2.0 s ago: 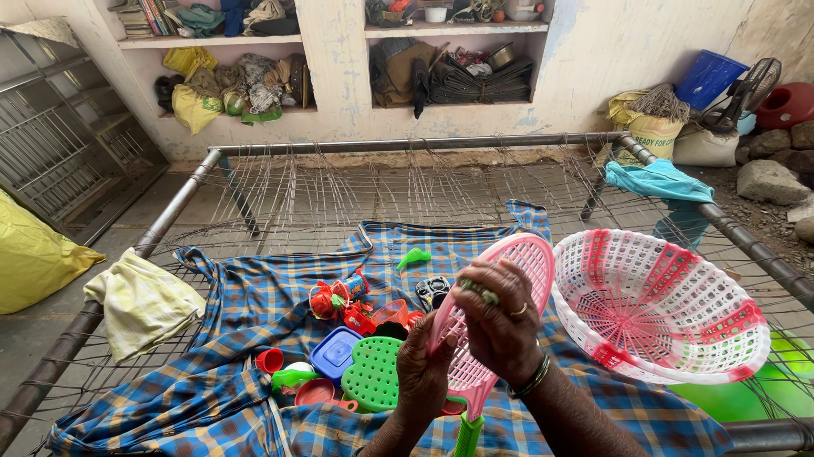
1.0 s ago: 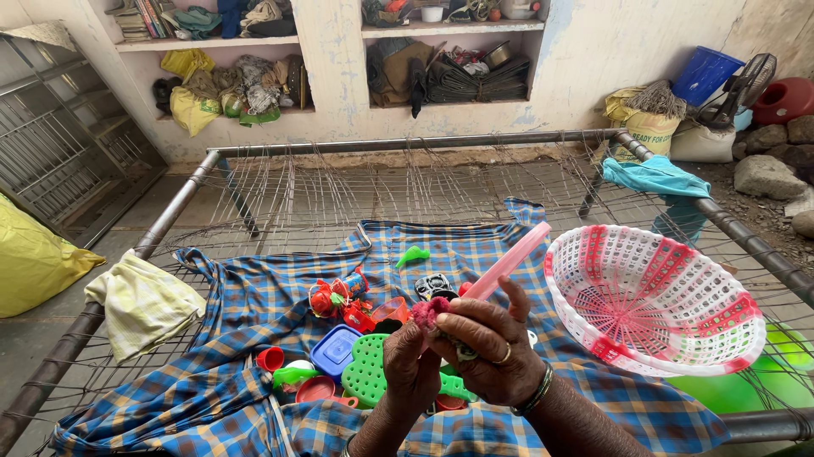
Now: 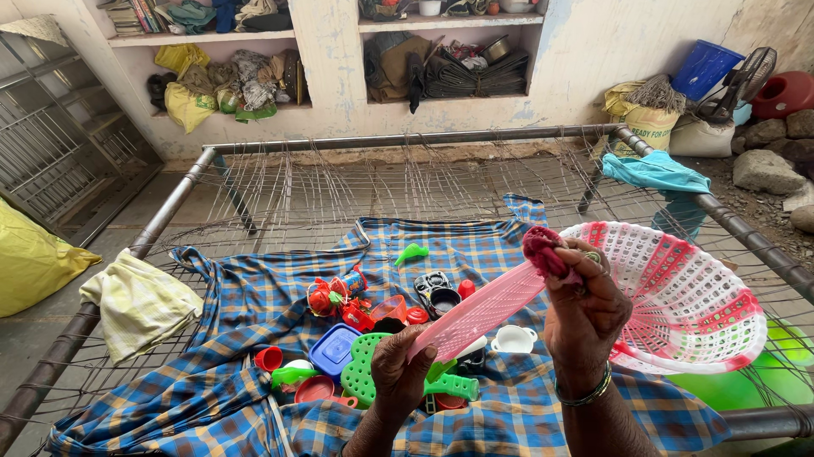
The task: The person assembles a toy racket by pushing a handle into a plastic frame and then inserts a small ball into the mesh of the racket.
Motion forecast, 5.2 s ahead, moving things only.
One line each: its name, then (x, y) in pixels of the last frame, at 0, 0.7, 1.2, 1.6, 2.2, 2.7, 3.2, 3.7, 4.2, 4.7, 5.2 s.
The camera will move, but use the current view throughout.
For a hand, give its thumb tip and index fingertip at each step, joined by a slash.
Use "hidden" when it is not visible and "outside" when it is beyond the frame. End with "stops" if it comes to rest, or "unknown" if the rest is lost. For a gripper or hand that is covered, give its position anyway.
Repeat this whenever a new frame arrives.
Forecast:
pink toy racket with green handle: (481, 312) (468, 331) (477, 355) (484, 333) (462, 350) (470, 327) (460, 343) (459, 344) (448, 339) (440, 343) (439, 320)
small dark red cloth: (544, 251) (510, 273) (475, 300) (510, 288) (459, 298) (509, 288) (465, 293) (475, 300) (467, 304) (445, 297) (495, 287)
left hand: (434, 348)/(430, 329) (434, 351)/(427, 332) (476, 324)/(476, 301) (462, 312)/(461, 299) (456, 313)/(455, 310) (443, 313)/(441, 299) (450, 320)/(449, 308) (445, 312)/(438, 301) (435, 316)/(424, 311) (430, 316)/(420, 310) (390, 311)/(381, 303)
right hand: (549, 272)/(560, 252) (520, 285)/(521, 269) (480, 314)/(483, 299) (513, 294)/(515, 278) (464, 317)/(463, 303) (509, 295)/(515, 281) (471, 313)/(465, 303) (485, 305)/(484, 295) (476, 307)/(472, 295) (452, 313)/(442, 302) (503, 285)/(495, 276)

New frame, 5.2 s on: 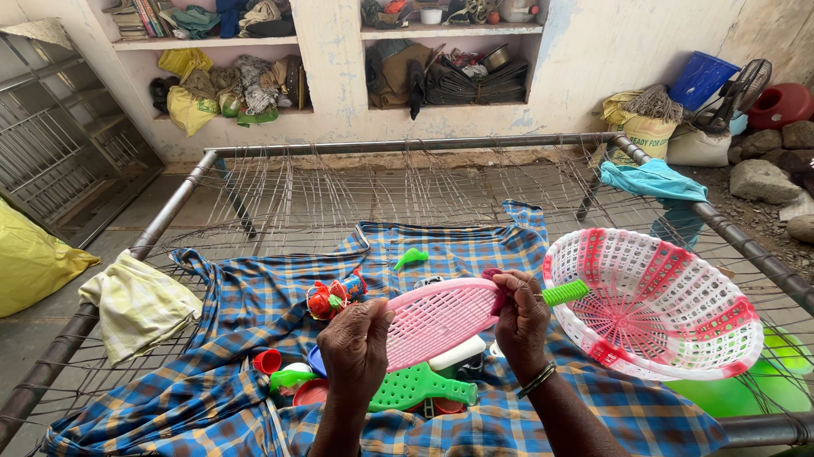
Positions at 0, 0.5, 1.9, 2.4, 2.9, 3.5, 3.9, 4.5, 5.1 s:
pink toy racket with green handle: (440, 321) (441, 343) (428, 321) (449, 335) (442, 321) (542, 304) (480, 328) (510, 284) (495, 287)
small dark red cloth: (496, 289) (434, 300) (487, 291) (460, 289) (498, 308) hidden hidden (453, 275) hidden
left hand: (391, 311)/(383, 303) (433, 320)/(427, 314) (377, 308)/(368, 299) (438, 310)/(430, 297) (404, 300)/(400, 283) (479, 318)/(475, 307) (477, 303)/(483, 290) (462, 307)/(471, 282) (438, 277)/(459, 247)
right hand: (503, 288)/(495, 279) (440, 321)/(437, 306) (494, 287)/(484, 277) (467, 310)/(455, 296) (503, 291)/(497, 279) (469, 316)/(464, 293) (496, 298)/(487, 273) (457, 311)/(447, 298) (432, 333)/(418, 324)

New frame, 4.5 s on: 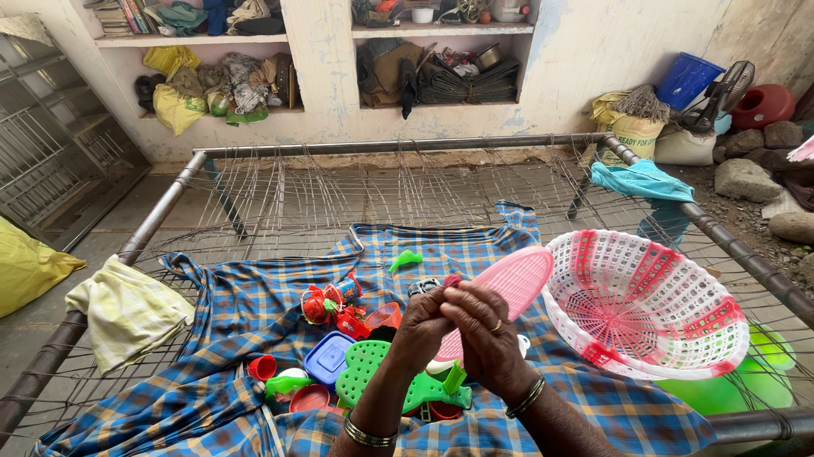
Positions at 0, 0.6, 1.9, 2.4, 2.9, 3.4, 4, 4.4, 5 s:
pink toy racket with green handle: (509, 289) (494, 292) (495, 292) (487, 303) (455, 322) (419, 272) (449, 294) (457, 330) (449, 351)
small dark red cloth: (453, 282) hidden (448, 294) (460, 266) (453, 284) (434, 310) (481, 281) (471, 296) (452, 299)
left hand: (461, 313)/(469, 287) (438, 284)/(457, 253) (430, 298)/(446, 284) (423, 300)/(440, 286) (408, 301)/(418, 282) (334, 285)/(345, 266) (367, 300)/(376, 281) (419, 319)/(423, 302) (432, 313)/(433, 291)
right hand: (457, 318)/(447, 305) (431, 340)/(417, 331) (454, 319)/(440, 303) (464, 291)/(455, 273) (455, 295)/(443, 287) (423, 340)/(414, 327) (482, 282)/(477, 279) (480, 303)/(477, 301) (456, 308)/(451, 294)

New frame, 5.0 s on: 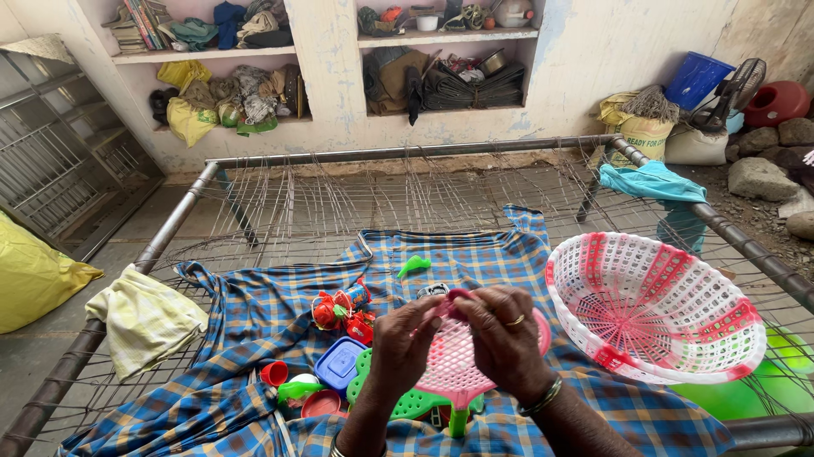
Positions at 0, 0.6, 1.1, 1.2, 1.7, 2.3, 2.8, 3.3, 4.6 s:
pink toy racket with green handle: (455, 355) (460, 351) (465, 351) (460, 358) (457, 366) (452, 345) (443, 359) (453, 332) (467, 336)
small dark red cloth: (458, 303) (491, 304) (493, 303) (469, 307) (460, 315) (505, 305) (446, 306) (499, 293) (494, 291)
left hand: (438, 318)/(439, 296) (440, 315)/(439, 304) (445, 315)/(443, 305) (452, 318)/(451, 308) (446, 324)/(447, 313) (420, 310)/(417, 297) (439, 314)/(436, 306) (419, 305)/(414, 296) (442, 320)/(440, 310)
right hand: (462, 313)/(456, 299) (490, 312)/(491, 295) (493, 311)/(488, 294) (471, 321)/(465, 302) (460, 328)/(456, 307) (505, 308)/(500, 290) (450, 321)/(442, 300) (500, 297)/(497, 280) (490, 299)/(488, 282)

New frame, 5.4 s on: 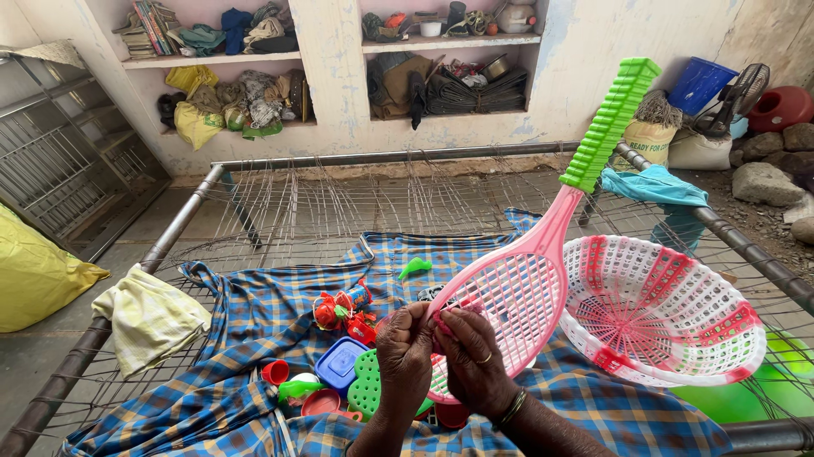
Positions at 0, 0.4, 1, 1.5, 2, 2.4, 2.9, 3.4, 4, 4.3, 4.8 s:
pink toy racket with green handle: (509, 311) (474, 326) (472, 304) (465, 326) (453, 292) (458, 303) (469, 312) (456, 347) (455, 347) (465, 344) (456, 345)
small dark red cloth: (452, 320) (487, 284) (429, 346) (496, 283) (435, 341) (471, 301) (524, 270) (476, 304) (455, 316) (502, 291) (466, 303)
left hand: (433, 317)/(438, 308) (436, 321)/(438, 311) (406, 310)/(411, 303) (416, 317)/(422, 307) (393, 303)/(398, 294) (406, 312)/(408, 302) (406, 313)/(411, 307) (441, 326)/(446, 312) (430, 320)/(442, 308) (430, 318)/(443, 307) (437, 321)/(449, 310)
right hand: (448, 341)/(435, 324) (484, 292)/(480, 279) (424, 376)/(411, 360) (487, 291)/(484, 281) (431, 353)/(423, 337) (464, 313)/(462, 303) (521, 278)/(514, 267) (468, 316)/(469, 304) (460, 323)/(450, 316) (507, 288)/(503, 277) (461, 311)/(461, 297)

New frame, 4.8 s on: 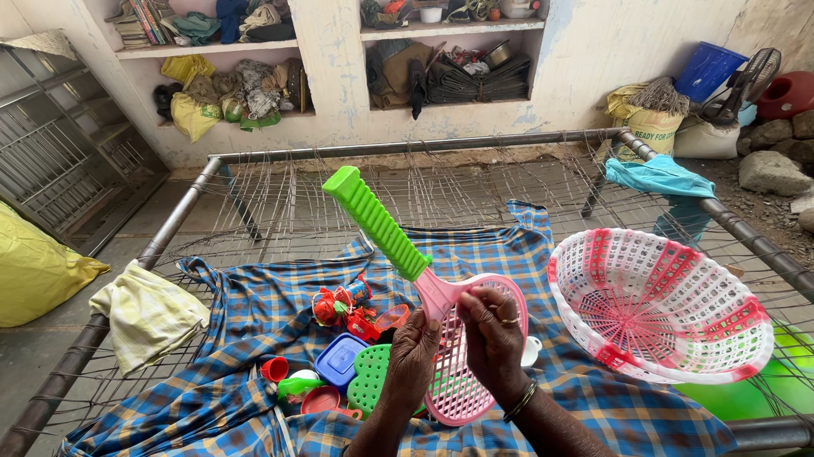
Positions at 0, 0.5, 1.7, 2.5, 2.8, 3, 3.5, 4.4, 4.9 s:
pink toy racket with green handle: (455, 345) (461, 356) (479, 379) (455, 345) (464, 342) (457, 343) (462, 370) (429, 376) (429, 377)
small dark red cloth: (466, 302) (461, 313) (479, 309) (455, 314) (463, 306) (455, 311) (454, 329) (450, 332) (446, 335)
left hand: (436, 321)/(448, 309) (445, 325)/(460, 306) (473, 345)/(482, 320) (466, 342)/(465, 316) (478, 349)/(474, 324) (475, 350)/(471, 314) (449, 336)/(453, 326) (415, 303)/(425, 301) (414, 302)/(422, 299)
right hand: (460, 311)/(460, 296) (460, 322)/(462, 311) (472, 316)/(479, 304) (456, 339)/(450, 323) (463, 314)/(463, 298) (459, 324)/(456, 307) (459, 336)/(455, 322) (455, 342)/(449, 334) (452, 344)/(446, 337)

